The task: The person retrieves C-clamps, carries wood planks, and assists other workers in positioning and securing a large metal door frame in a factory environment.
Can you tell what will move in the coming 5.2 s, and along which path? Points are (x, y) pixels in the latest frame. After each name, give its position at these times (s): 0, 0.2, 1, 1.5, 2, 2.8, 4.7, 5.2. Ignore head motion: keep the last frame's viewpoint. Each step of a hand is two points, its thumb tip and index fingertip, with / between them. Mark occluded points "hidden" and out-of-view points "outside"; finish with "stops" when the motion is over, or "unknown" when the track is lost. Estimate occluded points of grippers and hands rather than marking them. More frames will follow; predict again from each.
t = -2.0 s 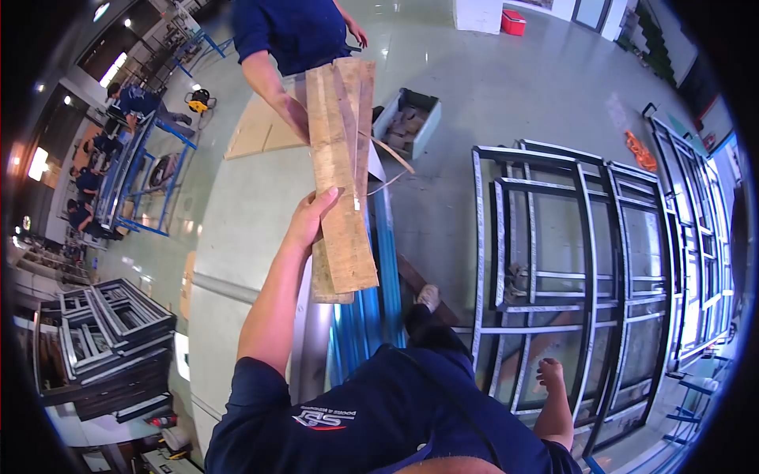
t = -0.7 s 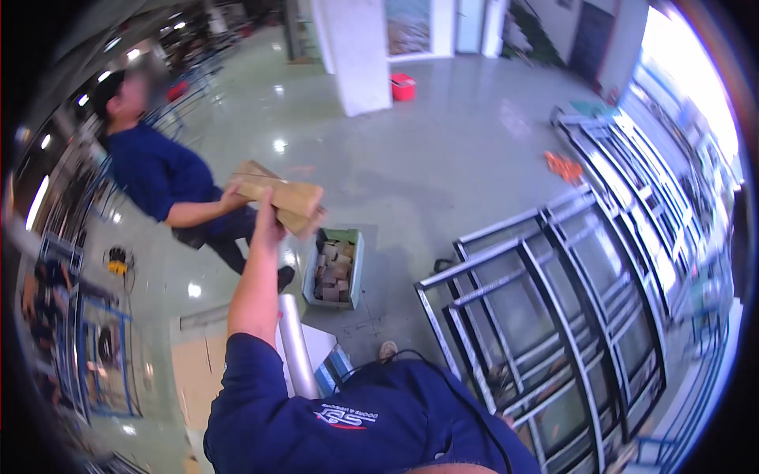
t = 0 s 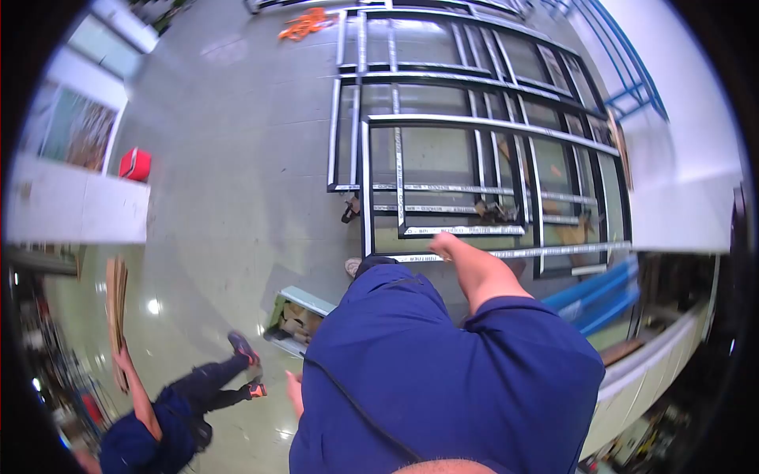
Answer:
large black metal door frame: (498, 190) (498, 190) (498, 190) (498, 190) (498, 190) (510, 201) (367, 413) (205, 371)
left hand: (268, 356)/(269, 354) (255, 343)/(254, 342) (328, 237)/(323, 242) (379, 223)/(371, 231) (502, 149)/(497, 147) (526, 134)/(526, 123) unknown
right hand: (432, 249)/(436, 248) (355, 223)/(360, 220) (471, 343)/(469, 348) (528, 295)/(529, 294) (550, 276)/(543, 278) (560, 243)/(558, 253) (627, 136)/(625, 109) (493, 1)/outside

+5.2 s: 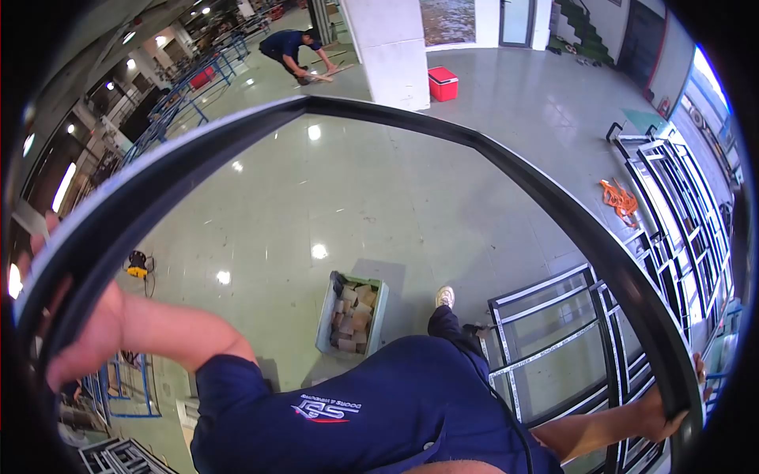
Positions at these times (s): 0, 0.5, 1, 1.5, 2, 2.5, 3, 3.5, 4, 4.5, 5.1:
large black metal door frame: (368, 308) (390, 124) (344, 119) (280, 55) (261, 52) (239, 53) (250, 40) (263, 31) (267, 25) (280, 18) (300, 17)
right hand: (687, 408)/(704, 378) (681, 112)/(686, 101) outside outside outside outside outside (279, 0)/outside outside outside (298, 4)/(304, 4)

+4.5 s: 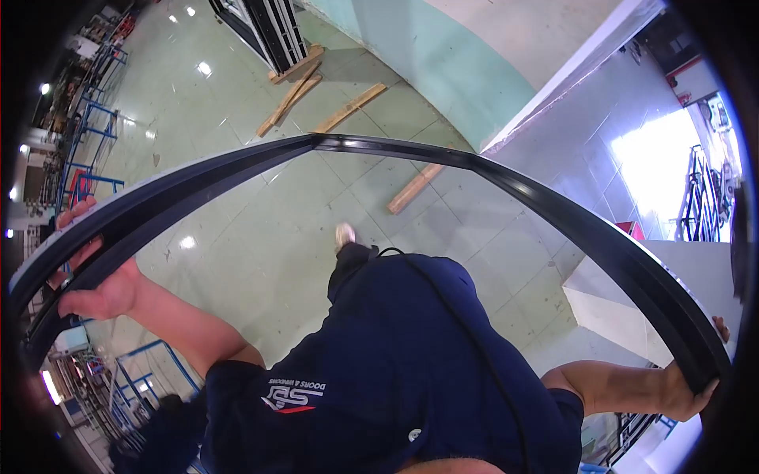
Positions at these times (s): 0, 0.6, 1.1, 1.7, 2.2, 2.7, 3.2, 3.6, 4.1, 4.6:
large black metal door frame: (379, 284) outside outside outside outside hidden hidden outside outside outside
left hand: (64, 321)/(49, 238) outside outside outside outside outside outside outside stops

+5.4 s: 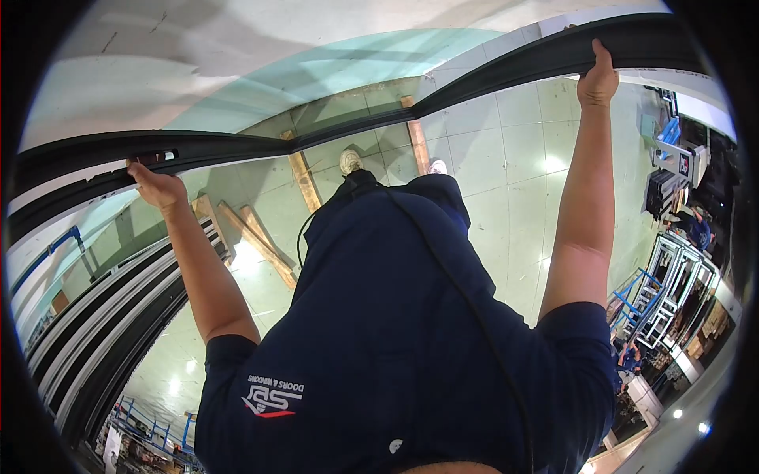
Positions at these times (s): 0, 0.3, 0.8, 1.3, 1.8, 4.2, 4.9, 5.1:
large black metal door frame: (362, 101) (356, 99) (347, 107) (360, 105) (366, 98) (707, 104) hidden hidden
left hand: (126, 169)/(136, 143) (127, 170)/(135, 144) (127, 167)/(138, 145) (125, 168)/(136, 144) (124, 171)/(134, 142) (616, 136)/(610, 134) (627, 163)/(621, 158) (620, 160)/(614, 155)
right hand: (599, 45)/(597, 38) (598, 43)/(591, 35) (594, 40)/(590, 34) (592, 36)/(591, 31) (591, 35)/(590, 32) (570, 245)/(569, 246) (606, 253)/(603, 253) (631, 236)/(629, 235)

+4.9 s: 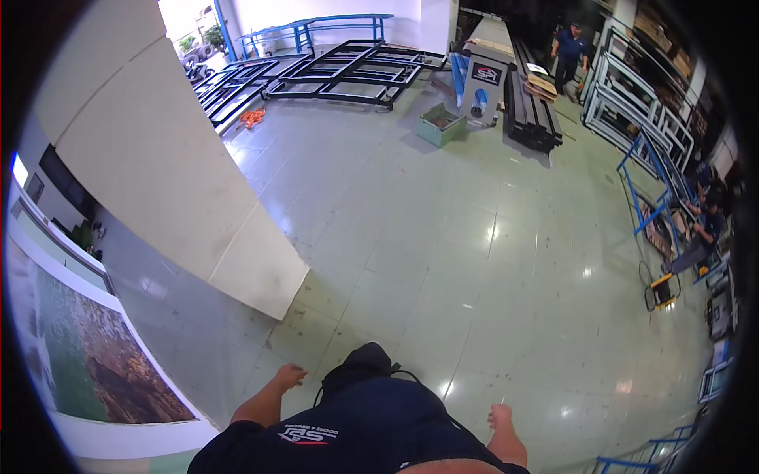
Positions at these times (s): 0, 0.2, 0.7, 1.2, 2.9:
left hand: (307, 372)/(304, 373) (319, 362)/(314, 364) (382, 157)/(378, 158) (324, 185)/(322, 195) (288, 92)/(285, 97)
right hand: (491, 407)/(491, 408) (509, 321)/(511, 318) (485, 303)/(485, 303) (467, 148)/(467, 151) (342, 72)/(343, 74)

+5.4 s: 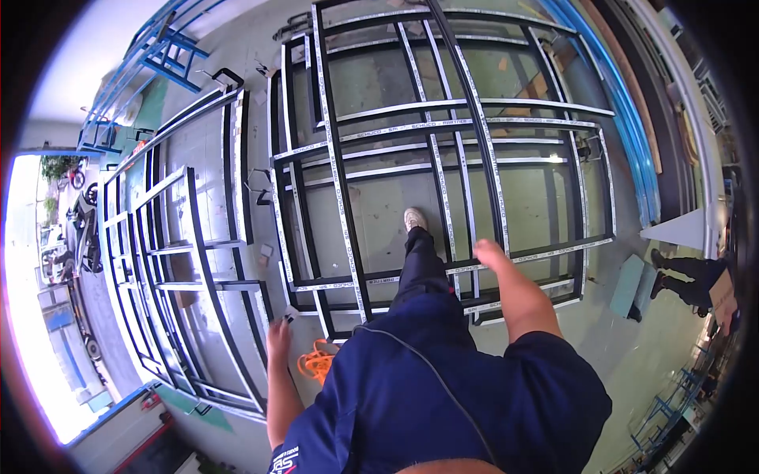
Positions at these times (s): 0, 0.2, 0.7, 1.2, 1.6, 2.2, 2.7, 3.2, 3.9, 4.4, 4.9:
large black metal door frame: (413, 160) (413, 160) (413, 160) (413, 160) (404, 150) (404, 153) (399, 175) (391, 188) (425, 190) (472, 203) (539, 229)
left hand: (290, 331)/(285, 323) (294, 203)/(287, 186) (314, 276)/(313, 277) (291, 109)/(289, 112) (322, 129)/(313, 127) (334, 118)/(334, 124) (302, 150)/(303, 155) (278, 136)/(275, 148) (331, 79)/(321, 89) (487, 81)/(469, 73) (596, 137)/(580, 124)
right hand: (475, 248)/(475, 249) (477, 182)/(477, 178) (518, 226)/(515, 227) (483, 173)/(486, 172) (473, 123)/(482, 123) (473, 103)/(481, 107) (513, 142)/(521, 147) (532, 193)/(542, 199) (530, 268)/(535, 277) (556, 302)/(553, 308) (563, 340)/(557, 345)

